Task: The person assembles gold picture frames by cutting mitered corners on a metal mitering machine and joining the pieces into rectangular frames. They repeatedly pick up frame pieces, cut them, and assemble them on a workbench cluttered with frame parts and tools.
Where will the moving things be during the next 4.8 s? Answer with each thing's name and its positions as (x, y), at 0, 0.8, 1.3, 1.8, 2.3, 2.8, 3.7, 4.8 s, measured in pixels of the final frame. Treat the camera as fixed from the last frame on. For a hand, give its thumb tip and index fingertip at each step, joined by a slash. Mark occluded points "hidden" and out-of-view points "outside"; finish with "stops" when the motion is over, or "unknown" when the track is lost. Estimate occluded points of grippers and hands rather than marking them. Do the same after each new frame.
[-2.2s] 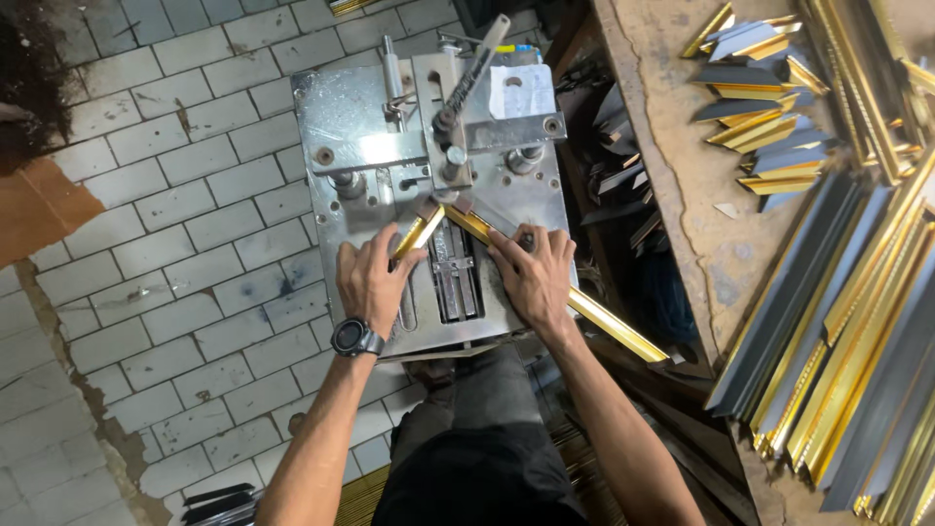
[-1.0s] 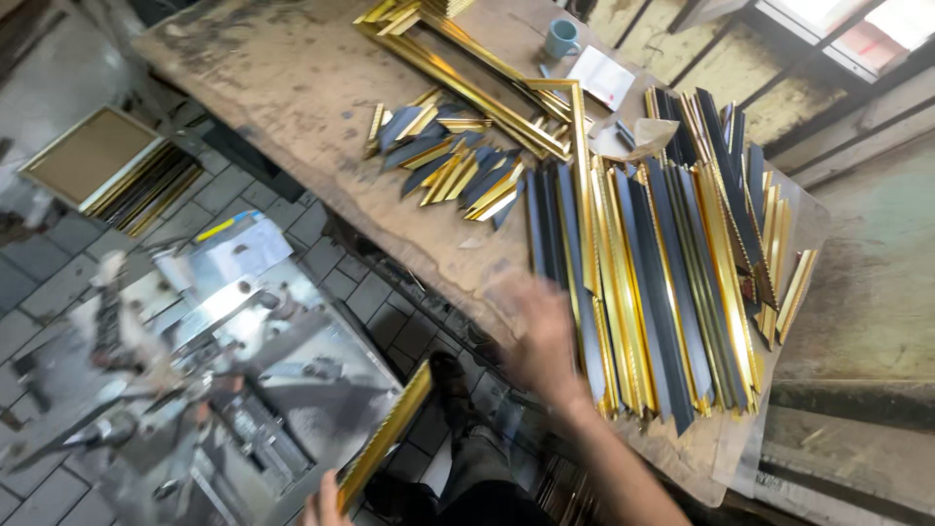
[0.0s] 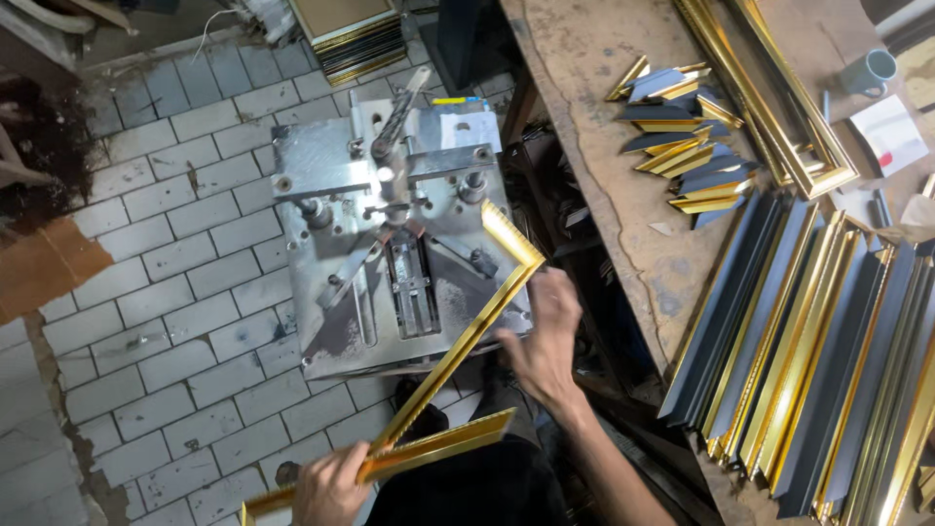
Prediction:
short gold moulding piece: (248, 517) (241, 466) (240, 474) (235, 464) (221, 453) (392, 300) (429, 251) (645, 338)
long gold moulding strip: (387, 463) (319, 352) (316, 351) (308, 352) (326, 340) (324, 425) (370, 381) (436, 358)
L-shaped gold frame half: (460, 351) (384, 368) (378, 378) (376, 369) (368, 391) (229, 426) (311, 358) (460, 279)
left hand: (384, 451)/(373, 442) (366, 314)/(364, 286) (383, 284)/(374, 266) (384, 284)/(377, 268) (251, 473)/(262, 460) (346, 268)/(355, 272) (384, 287)/(377, 272) (325, 300)/(300, 284)
right hand: (496, 337)/(527, 282) (449, 296)/(441, 276) (443, 292)/(464, 260) (447, 292)/(461, 257) (440, 300)/(453, 261) (455, 289)/(459, 240) (444, 300)/(453, 264) (538, 367)/(544, 343)

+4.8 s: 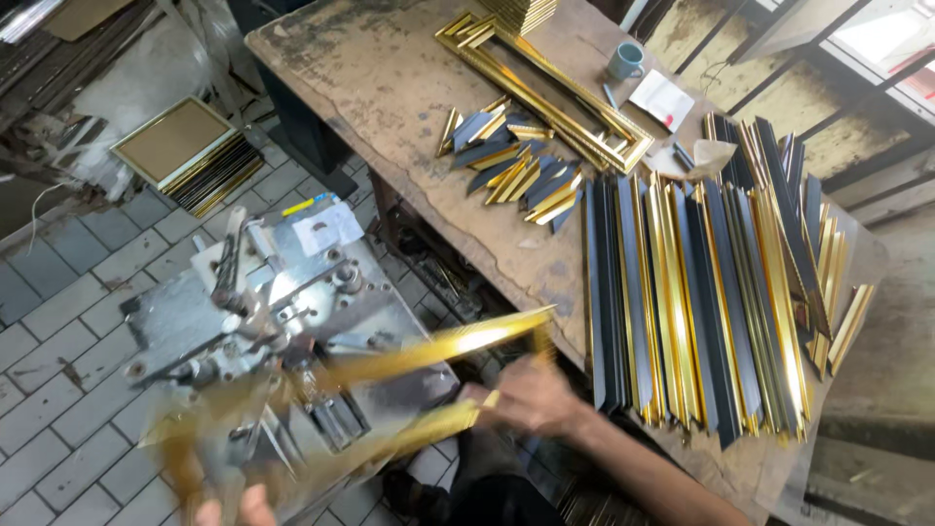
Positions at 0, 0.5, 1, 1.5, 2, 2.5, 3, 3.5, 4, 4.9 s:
short gold moulding piece: (544, 343) (595, 240) (636, 158) (636, 158) (636, 158) (636, 158) (636, 158) (636, 158) (636, 158) hidden
long gold moulding strip: (373, 451) (525, 95) (539, 109) (539, 109) (539, 109) (539, 109) (539, 109) (539, 109) (539, 109) hidden
L-shaped gold frame half: (365, 365) (570, 90) (577, 90) (577, 90) (577, 90) (577, 90) (577, 90) (577, 90) (577, 90) hidden
short gold moulding piece: hidden hidden (418, 251) (292, 413) (301, 364) (300, 375) (297, 366) (456, 202) (523, 124) (523, 124)
long gold moulding strip: hidden hidden (692, 282) (525, 386) (426, 361) (428, 368) (428, 361) (554, 264) (592, 213) (592, 213)
long gold moulding strip: hidden hidden hidden hidden hidden hidden hidden hidden (665, 287) (530, 285)
left hand: (240, 448)/(206, 445) (483, 183)/(476, 161) (425, 246)/(418, 238) (299, 443)/(291, 435) (299, 389)/(275, 383) (300, 399)/(284, 406) (293, 393)/(281, 398) (347, 444)/(334, 435) (467, 208)/(468, 188) (290, 448)/(273, 428)
right hand: (474, 409)/(467, 387) (583, 162)/(592, 142) (667, 295)/(679, 294) (490, 400)/(461, 370) (370, 359)/(358, 340) (362, 364)/(352, 346) (358, 356)/(344, 335) (588, 356)/(584, 327) (648, 289)/(681, 273) (554, 323)/(538, 304)

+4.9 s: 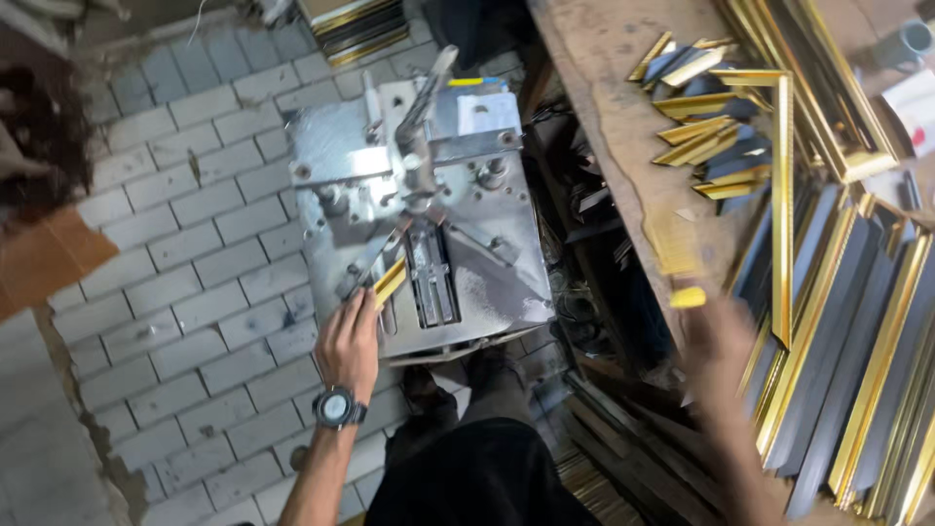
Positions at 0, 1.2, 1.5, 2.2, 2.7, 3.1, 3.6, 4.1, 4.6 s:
short gold moulding piece: (751, 77) (751, 77) (751, 77) (751, 77) (860, 14) (502, 237) (466, 252) (454, 235) (460, 242)
long gold moulding strip: (783, 212) (783, 212) (783, 212) (783, 212) (757, 203) (458, 361) (419, 406) (397, 359) (397, 356)
short gold moulding piece: (384, 286) (406, 250) (406, 248) (418, 301) (430, 357) (268, 512) (267, 474) (266, 459) (267, 461)
long gold moulding strip: (681, 263) (539, 296) (539, 297) (477, 350) (594, 349) (404, 473) (337, 344) stops
left hand: (383, 314)/(375, 291) (406, 271)/(388, 264) (403, 267)/(391, 261) (437, 358)/(436, 342) (537, 331)/(564, 305) (399, 460)/(382, 456) (365, 333)/(363, 301) (401, 271)/(391, 249) (400, 273)/(393, 261)
right hand: (687, 313)/(682, 287) (467, 265)/(468, 248) (462, 258)/(467, 242) (674, 301)/(710, 271) (644, 309)/(611, 298) (492, 314)/(523, 261) (472, 315)/(475, 271) (458, 283)/(479, 239) (460, 278)/(478, 240)

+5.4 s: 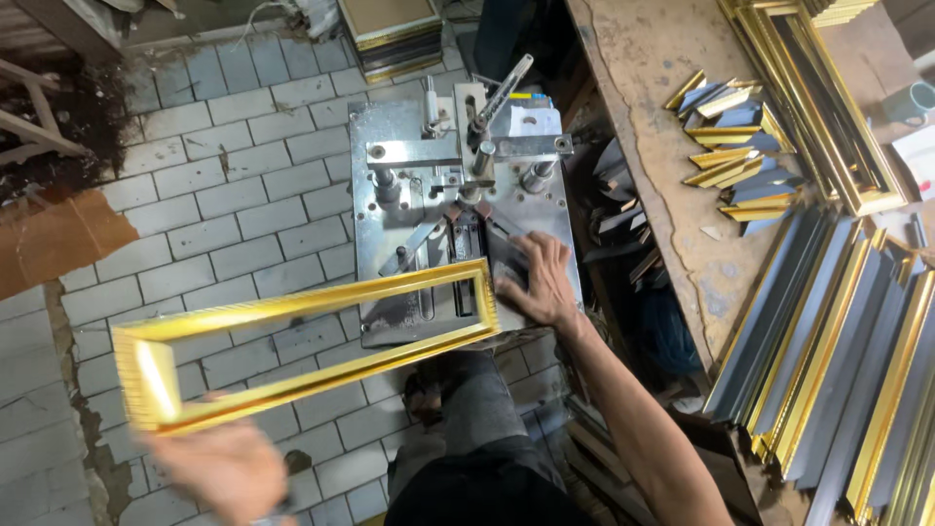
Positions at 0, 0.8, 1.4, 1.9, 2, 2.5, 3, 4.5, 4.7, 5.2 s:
short gold moulding piece: (486, 297) (295, 438) (295, 432) (544, 230) (596, 188) outside (799, 6) hidden hidden hidden
long gold moulding strip: (321, 380) (367, 326) (366, 329) (374, 316) (408, 323) outside (858, 117) hidden hidden hidden
short gold moulding piece: (146, 380) (488, 246) (490, 249) (495, 246) (504, 283) outside (879, 234) hidden hidden hidden
long gold moulding strip: (299, 304) (422, 359) (423, 355) (421, 356) (442, 380) (845, 131) (798, 119) hidden hidden hidden
short gold moulding piece: hidden hidden hidden hidden hidden hidden (739, 171) (445, 230) stops
left hand: (142, 444)/(149, 403) (428, 290)/(416, 274) (433, 276)/(427, 265) (404, 304)/(370, 261) (375, 308)/(336, 275) (622, 244)/(619, 228) (663, 211)/(657, 201) (441, 261)/(431, 245) (441, 263)/(428, 248) (439, 269)/(424, 256)
right hand: (497, 287)/(514, 238) (491, 291)/(497, 256) (500, 282)/(516, 245) (498, 305)/(494, 281) (503, 341)/(497, 316) (832, 213)/(849, 198) (858, 317)/(910, 319) (523, 281)/(526, 264) (506, 268)/(505, 247) (511, 277)/(504, 252)

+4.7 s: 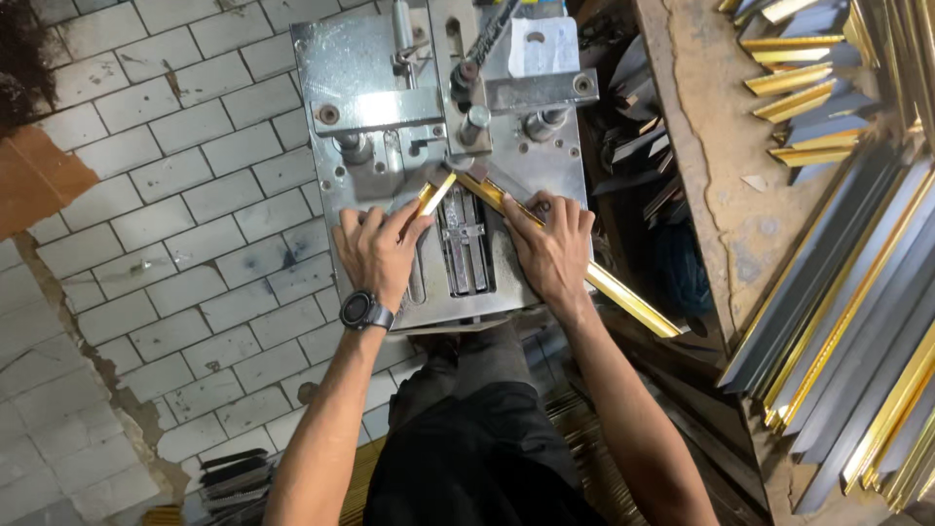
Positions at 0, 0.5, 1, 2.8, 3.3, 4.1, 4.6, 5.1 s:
short gold moulding piece: (431, 197) (432, 196) (425, 204) outside stops
long gold moulding strip: (573, 260) (579, 264) (574, 259) (853, 177) (853, 177) (853, 177) (853, 177) (865, 166)
short gold moulding piece: hidden hidden hidden (418, 235) (431, 202) (431, 201) (412, 254) (428, 303)
long gold moulding strip: hidden hidden hidden (607, 303) (573, 264) (580, 268) (554, 274) (490, 325)
left hand: (430, 221)/(413, 204) (429, 226)/(409, 213) (412, 238)/(406, 225) (407, 268)/(403, 251) (430, 221)/(417, 205) (429, 223)/(412, 217) (414, 284)/(398, 273) (452, 326)/(442, 315)
right hand: (507, 222)/(505, 197) (512, 232)/(504, 204) (529, 268)/(535, 220) (535, 279)/(514, 241) (515, 232)/(510, 208) (510, 227)/(504, 200) (573, 296)/(587, 252) (816, 248)/(893, 231)

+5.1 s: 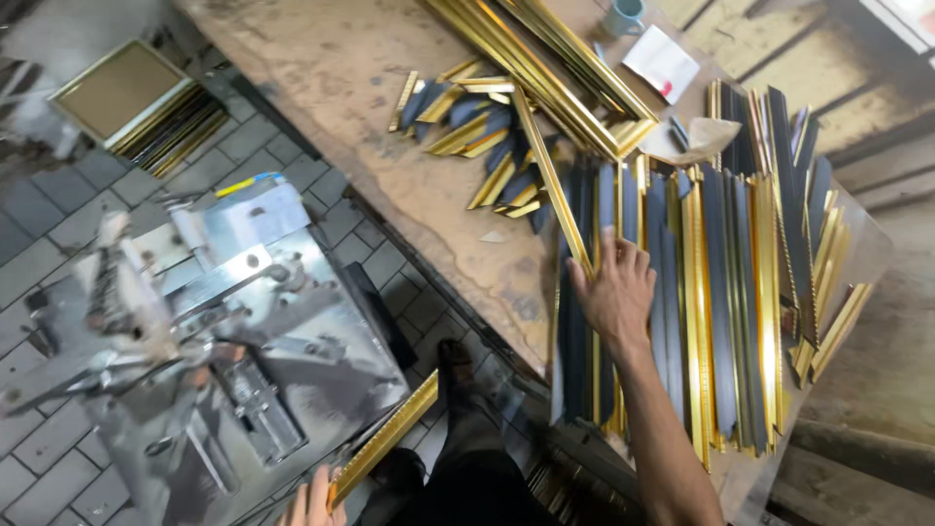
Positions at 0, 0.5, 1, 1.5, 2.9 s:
short gold moulding piece: (486, 85) (523, 46) (331, 319) (313, 326) (326, 343)
long gold moulding strip: (555, 190) (521, 194) (338, 465) (308, 509) (275, 512)
short gold moulding piece: (248, 483) outside outside outside hidden
long gold moulding strip: (377, 446) (415, 433) outside (185, 499) (210, 480)
left hand: (337, 468)/(323, 463) (399, 421)/(381, 404) outside (221, 469)/(204, 437) outside
right hand: (569, 261)/(610, 223) (511, 326)/(500, 338) (337, 415)/(352, 348) (331, 395)/(320, 356) (317, 373)/(315, 347)

